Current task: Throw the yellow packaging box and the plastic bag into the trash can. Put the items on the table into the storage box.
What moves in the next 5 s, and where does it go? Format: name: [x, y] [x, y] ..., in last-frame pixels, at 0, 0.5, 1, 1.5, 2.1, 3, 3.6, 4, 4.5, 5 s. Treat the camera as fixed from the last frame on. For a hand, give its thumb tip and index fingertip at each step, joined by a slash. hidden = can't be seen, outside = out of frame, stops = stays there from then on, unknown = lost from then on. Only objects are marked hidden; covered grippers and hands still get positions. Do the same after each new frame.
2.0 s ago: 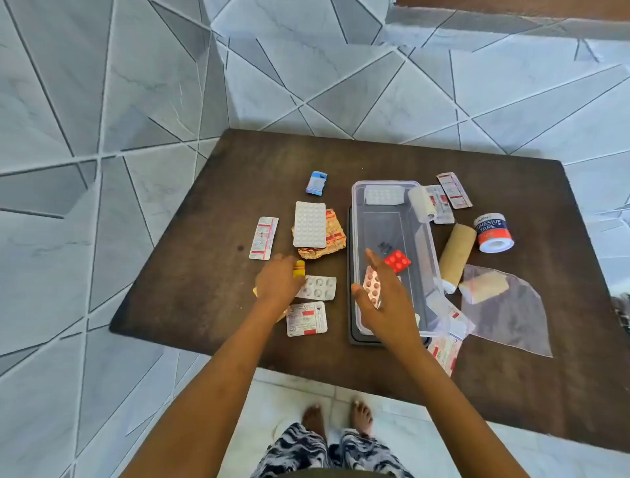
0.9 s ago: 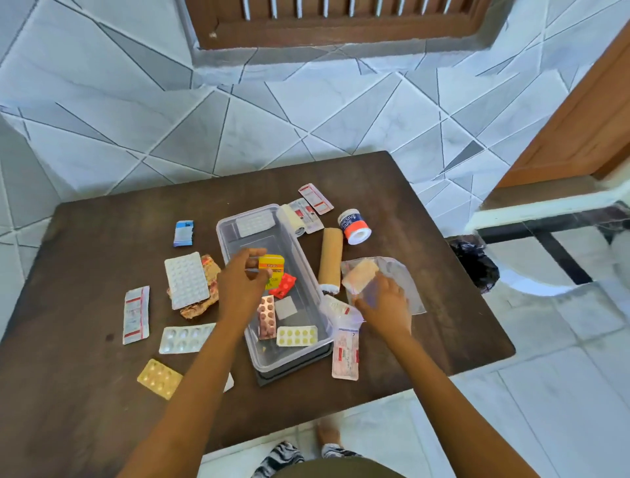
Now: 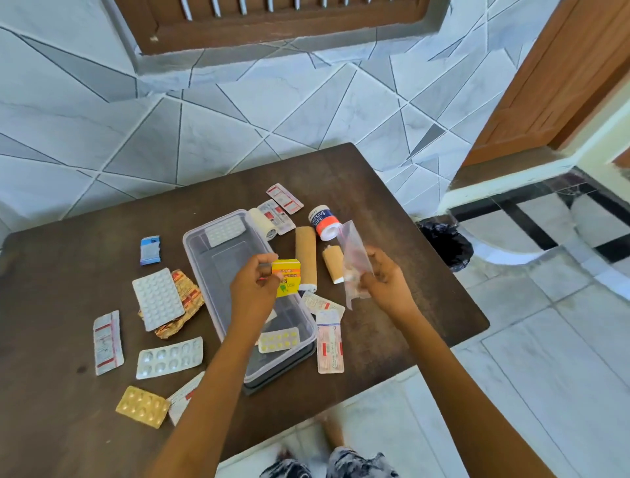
yellow packaging box: [286, 277] [413, 268] [532, 231] [481, 195] [423, 244] hidden hidden hidden hidden hidden
clear plastic bag: [354, 261] [455, 258] [545, 226] [505, 195] [437, 241] hidden hidden hidden hidden hidden
left hand: [276, 271]/[279, 256] [401, 265]/[406, 252] [514, 230]/[533, 217] [474, 200]/[483, 191] [429, 248]/[425, 246] [465, 202]/[455, 199] [535, 168]/[510, 160] [543, 210]/[524, 200] [481, 333]/[446, 335] [330, 347]/[288, 344]
right hand: [360, 265]/[356, 250] [471, 260]/[463, 273] [572, 233]/[565, 230] [525, 197]/[526, 192] [447, 244]/[440, 242] [483, 200]/[477, 197] [545, 166]/[532, 152] [536, 198]/[514, 175] [475, 291]/[447, 256] [356, 309]/[332, 272]

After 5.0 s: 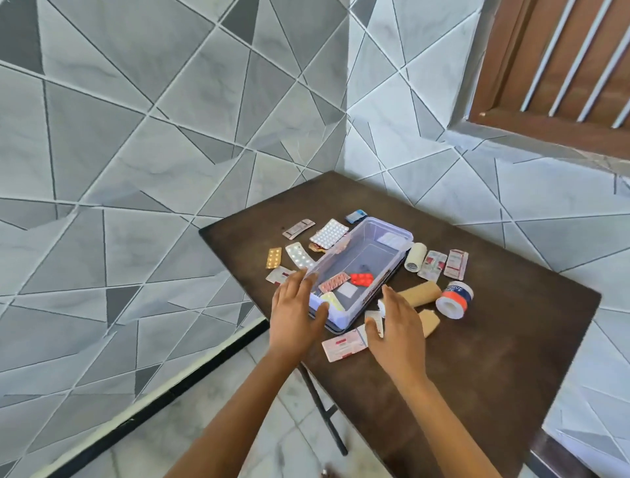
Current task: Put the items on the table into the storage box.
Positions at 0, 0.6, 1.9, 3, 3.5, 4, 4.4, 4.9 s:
long tan bandage roll: [417, 296] [417, 296] [341, 246] [334, 270] [318, 274] stops
short tan bandage roll: [428, 322] [428, 322] [361, 253] [332, 306] [325, 298] stops
large pink medicine strip: [345, 344] [345, 344] [345, 344] [345, 344] [345, 344] [346, 347] [358, 343] [338, 257]
white printed medicine strip: [373, 321] [373, 321] [373, 321] [373, 321] [373, 321] [374, 329] [379, 320] [365, 263]
left hand: [326, 301]/[315, 271] [366, 272]/[373, 255] [346, 249]/[348, 225] [322, 285]/[336, 280] [311, 259]/[328, 248] [345, 321]/[351, 321] [347, 347]/[359, 329] [327, 248]/[333, 246]
right hand: [366, 318]/[384, 287] [393, 297]/[418, 287] [359, 255]/[366, 254] [334, 293]/[338, 292] [343, 283]/[370, 268] [377, 344]/[384, 344] [375, 339]/[378, 344] [366, 280]/[364, 281]

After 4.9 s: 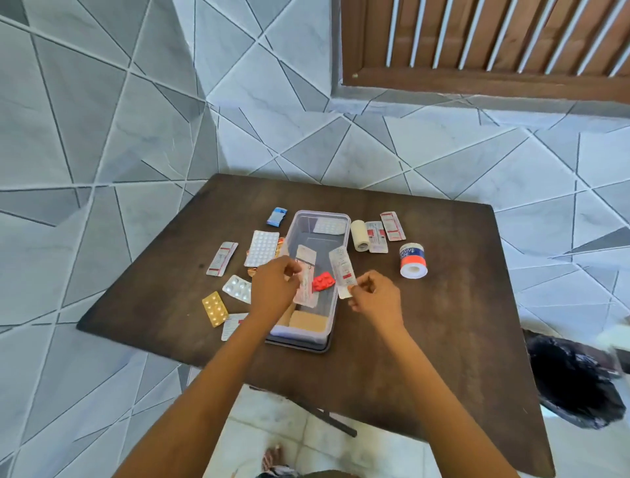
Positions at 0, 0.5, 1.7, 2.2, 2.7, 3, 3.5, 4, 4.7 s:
large pink medicine strip: [305, 276] [290, 273] [316, 278] stops
white printed medicine strip: [343, 271] [304, 281] [308, 290] stops
silver blister pack: [238, 289] [238, 289] [252, 293] [249, 283] [230, 275] [239, 227] [282, 232] [306, 244] [304, 251]
orange foil medicine strip: [279, 248] [279, 248] [279, 248] [267, 244] [241, 237] [288, 222] [310, 240] [323, 242] [316, 235]
large white blister pack: [262, 248] [262, 248] [262, 248] [262, 248] [259, 231] stops
left hand: [296, 274]/[299, 268] [280, 271]/[286, 267] [239, 301]/[246, 278] [232, 283]/[241, 278] [210, 274]/[218, 269] [221, 231]/[227, 234] [278, 229]/[278, 220] [307, 243]/[308, 233] [301, 266]/[304, 249]
right hand: [353, 289]/[353, 290] [314, 293]/[309, 292] [251, 264]/[255, 248] [259, 264]/[261, 257] [249, 241]/[257, 236] [310, 217]/[311, 225] [330, 227]/[333, 229] [313, 263]/[321, 242] [311, 257]/[316, 252]

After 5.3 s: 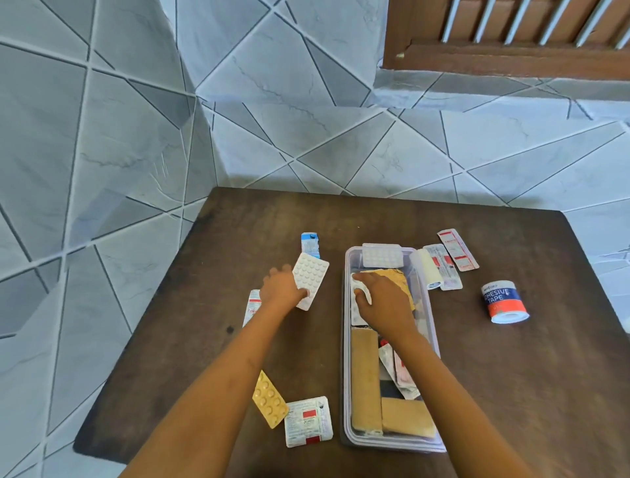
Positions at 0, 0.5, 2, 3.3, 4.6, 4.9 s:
large white blister pack: [308, 279] [357, 261] [389, 286] stops
silver strip with red print: [253, 306] [253, 306] [245, 325] [366, 286] [381, 301] [381, 301]
white gauze roll: [426, 269] [426, 269] [430, 260] [386, 269] stops
left hand: [307, 292]/[287, 271] [340, 253]/[343, 248] [291, 298]/[268, 282] [360, 276]/[362, 262] [463, 270]/[450, 253] [452, 273]/[438, 247]
right hand: [356, 285]/[355, 269] [406, 301]/[417, 271] [427, 269]/[442, 264] [410, 286]/[413, 276] [498, 293]/[522, 267] [495, 295]/[516, 283]

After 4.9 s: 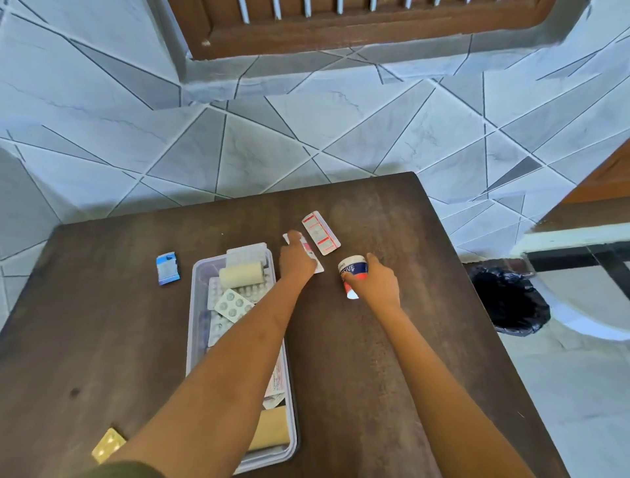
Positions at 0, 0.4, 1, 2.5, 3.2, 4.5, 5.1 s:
silver strip with red marks: [306, 251] [235, 254] [195, 331] [237, 337] hidden hidden hidden
adhesive tape roll: [353, 276] [303, 310] [260, 390] [244, 400] stops
gold blister pack: [109, 445] [109, 445] [109, 445] [121, 465] [161, 333] [220, 318] [220, 318]
square white and red blister pack: [173, 466] [173, 466] [173, 466] [159, 471] [243, 330] [254, 309] [254, 309]
narrow red and white medicine strip: [321, 233] [321, 233] [321, 233] [321, 233] [321, 233] [307, 223] [295, 222]
left hand: [313, 259]/[297, 236] [240, 267]/[232, 239] [197, 343]/[192, 303] [108, 477]/[130, 430] [161, 329]/[162, 299] [184, 267]/[176, 255] [178, 265]/[178, 247]
right hand: [346, 272]/[368, 254] [292, 309]/[307, 276] [233, 376]/[261, 346] outside/[152, 441] [239, 324]/[244, 300] [304, 242]/[317, 224] [295, 236]/[307, 229]

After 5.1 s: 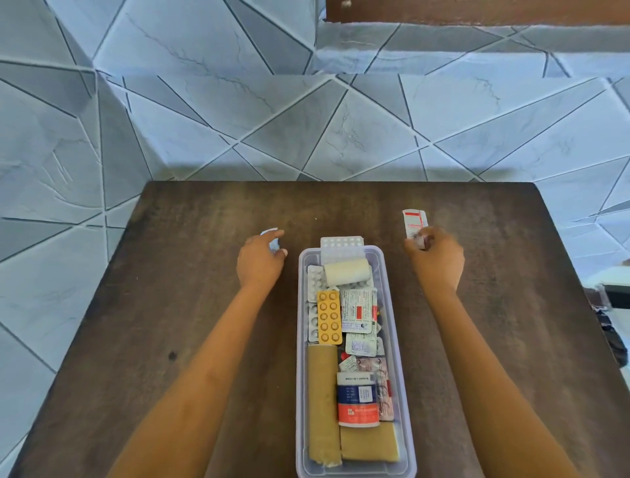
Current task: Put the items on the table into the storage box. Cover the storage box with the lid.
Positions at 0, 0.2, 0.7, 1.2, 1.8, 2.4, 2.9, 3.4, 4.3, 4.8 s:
small blue packet: [272, 239] [290, 249] hidden hidden [316, 341] stops
narrow red and white medicine strip: [416, 227] [387, 265] [360, 320] [352, 358] [352, 358] [352, 358] [352, 358] hidden hidden hidden
small white blister pack: [342, 247] [342, 247] [342, 247] [342, 247] [344, 256] [353, 245] [324, 287] [371, 362] [262, 425] [262, 425]
clear plastic storage box: [352, 363] [352, 363] [352, 363] [352, 363] [352, 363] [352, 363] [352, 363] [352, 363] [252, 372] [268, 372]
left hand: [281, 248]/[280, 229] [302, 258]/[301, 233] [338, 311]/[336, 298] [322, 321]/[323, 312] [318, 250]/[327, 248] [346, 250]/[343, 233] [312, 287]/[308, 255] [353, 369]/[354, 339] [206, 375]/[202, 359] [226, 380]/[226, 363]
right hand: [410, 240]/[421, 234] [377, 281]/[386, 277] [358, 326]/[370, 312] [380, 343]/[391, 299] [377, 301]/[384, 275] [369, 291]/[383, 261] [374, 365]/[388, 323] [386, 422]/[397, 371] [290, 411]/[298, 362] [301, 407]/[306, 366]

